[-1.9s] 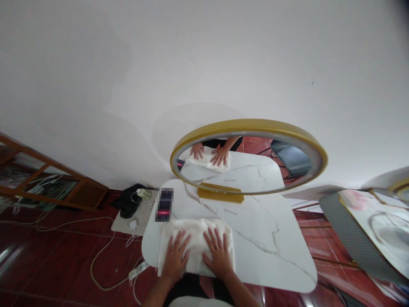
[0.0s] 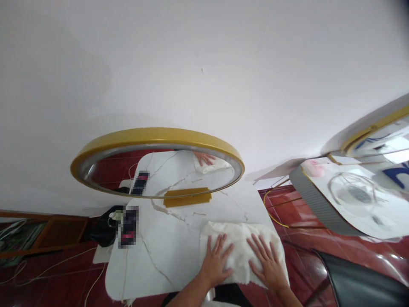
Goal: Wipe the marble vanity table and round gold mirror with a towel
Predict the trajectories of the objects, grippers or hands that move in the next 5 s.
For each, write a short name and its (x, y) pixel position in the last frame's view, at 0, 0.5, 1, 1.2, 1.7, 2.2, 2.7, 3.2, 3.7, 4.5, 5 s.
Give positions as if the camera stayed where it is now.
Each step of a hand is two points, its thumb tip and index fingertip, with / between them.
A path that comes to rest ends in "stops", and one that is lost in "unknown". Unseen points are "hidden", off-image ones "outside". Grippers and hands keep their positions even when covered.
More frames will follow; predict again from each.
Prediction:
white towel: (242, 253) (242, 219) (238, 201) (238, 202) (247, 239) (200, 263) (187, 242) (188, 241) (181, 255) (162, 232) (178, 255)
left hand: (234, 275)/(233, 246) (236, 228)/(235, 210) (231, 205)/(230, 193) (232, 209)/(231, 196) (241, 256)/(240, 232) (187, 278)/(191, 256) (176, 252)/(179, 235) (174, 252)/(180, 234) (161, 253)/(168, 237) (153, 213)/(158, 200) (161, 256)/(163, 239)
right hand: (251, 259)/(248, 241) (249, 219)/(248, 205) (241, 198)/(241, 186) (243, 202)/(243, 190) (255, 242)/(254, 225) (213, 275)/(210, 250) (198, 249)/(196, 229) (199, 248)/(196, 229) (197, 274)/(190, 248) (164, 253)/(164, 226) (193, 262)/(188, 244)

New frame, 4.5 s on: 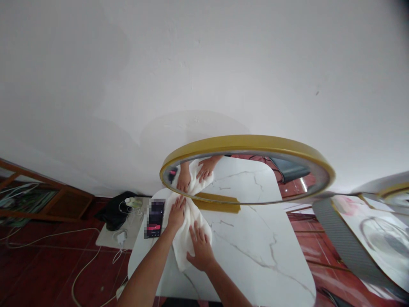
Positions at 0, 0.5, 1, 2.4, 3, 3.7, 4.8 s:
white towel: (189, 232) (206, 260) (210, 254) (214, 236) (215, 266) (189, 267) (273, 282)
left hand: (180, 210)/(186, 198) (187, 257)/(192, 239) (199, 264)/(205, 246) (201, 247)/(209, 228) (201, 277)/(208, 257) (175, 269)/(183, 255) (258, 300)/(265, 272)
right hand: (190, 255)/(191, 226) (220, 271)/(217, 252) (223, 265)/(220, 242) (228, 247)/(222, 226) (230, 279)/(224, 254) (206, 281)/(200, 254) (279, 290)/(278, 266)

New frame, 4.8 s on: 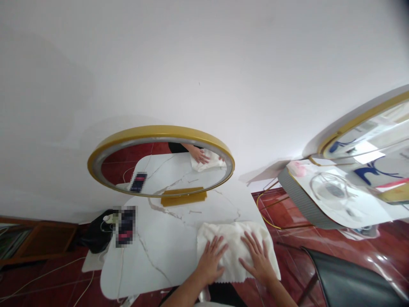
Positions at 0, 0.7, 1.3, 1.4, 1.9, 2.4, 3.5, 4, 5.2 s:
white towel: (236, 252) (231, 207) (231, 200) (235, 205) (240, 244) (195, 258) (188, 253) (172, 245) (176, 252)
left hand: (223, 271)/(229, 245) (225, 218)/(226, 203) (224, 210)/(225, 196) (227, 217)/(229, 201) (226, 259)/(235, 237) (179, 278)/(188, 255) (170, 269)/(180, 247) (158, 243)/(165, 227) (160, 265)/(164, 240)
right hand: (243, 257)/(242, 237) (234, 209)/(235, 196) (236, 201)/(235, 190) (239, 208)/(239, 195) (245, 249)/(248, 232) (204, 271)/(202, 247) (198, 262)/(196, 241) (180, 268)/(177, 239) (188, 259)/(186, 242)

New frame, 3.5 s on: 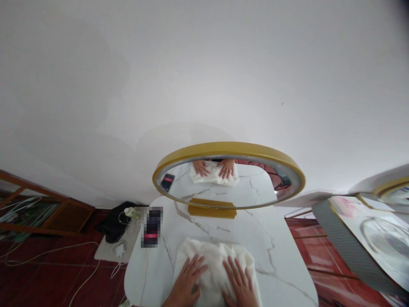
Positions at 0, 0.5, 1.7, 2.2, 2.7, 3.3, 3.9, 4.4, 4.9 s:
white towel: (215, 275) (198, 261) (202, 271) (202, 249) (207, 264) (197, 278) (192, 277) (226, 277) (192, 275)
left hand: (196, 290)/(208, 266) (184, 255)/(191, 238) (185, 282)/(191, 253) (187, 256)/(193, 238) (191, 272)/(198, 249) (182, 286)/(190, 262) (175, 287)/(185, 260) (208, 282)/(217, 258) (176, 280)/(186, 259)
right hand: (226, 290)/(224, 263) (205, 291)/(202, 255) (215, 283)/(213, 262) (214, 260)/(210, 241) (221, 276)/(218, 254) (213, 295)/(207, 269) (212, 291)/(205, 267) (243, 292)/(237, 268) (205, 299)/(198, 267)

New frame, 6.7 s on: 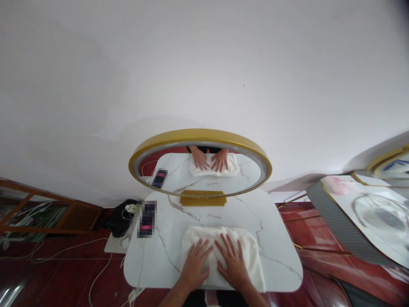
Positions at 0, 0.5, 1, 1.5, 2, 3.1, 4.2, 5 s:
white towel: (221, 258) (265, 260) (254, 217) (256, 227) (243, 256) (211, 258) (185, 240) (203, 231)
left hand: (206, 270)/(213, 247) (250, 273)/(256, 249) (241, 220)/(246, 207) (238, 233)/(246, 218) (221, 267)/(232, 249) (188, 275)/(202, 252) (173, 224)/(174, 207) (184, 241)/(189, 217)
right hand: (222, 261)/(216, 242) (268, 262)/(265, 244) (255, 214)/(256, 203) (255, 225)/(256, 212) (242, 264)/(242, 245) (216, 273)/(214, 250) (189, 252)/(188, 233) (215, 233)/(211, 220)

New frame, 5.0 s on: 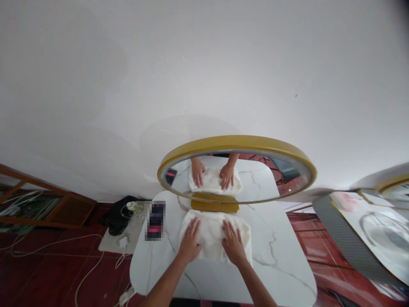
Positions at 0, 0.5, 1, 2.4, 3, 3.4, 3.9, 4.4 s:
white towel: (215, 238) (224, 268) (236, 272) (266, 220) (269, 269) (222, 276) (217, 247) (217, 257)
left hand: (196, 247)/(201, 221) (201, 279)/(207, 247) (212, 282)/(218, 249) (253, 225)/(251, 207) (248, 273)/(254, 250) (198, 274)/(204, 256) (200, 245)/(201, 231) (198, 253)/(201, 237)
right hand: (228, 241)/(223, 227) (236, 275)/(231, 256) (250, 279)/(243, 259) (272, 223)/(270, 210) (278, 279)/(276, 259) (235, 285)/(231, 263) (230, 251)/(224, 234) (229, 266)/(225, 247)

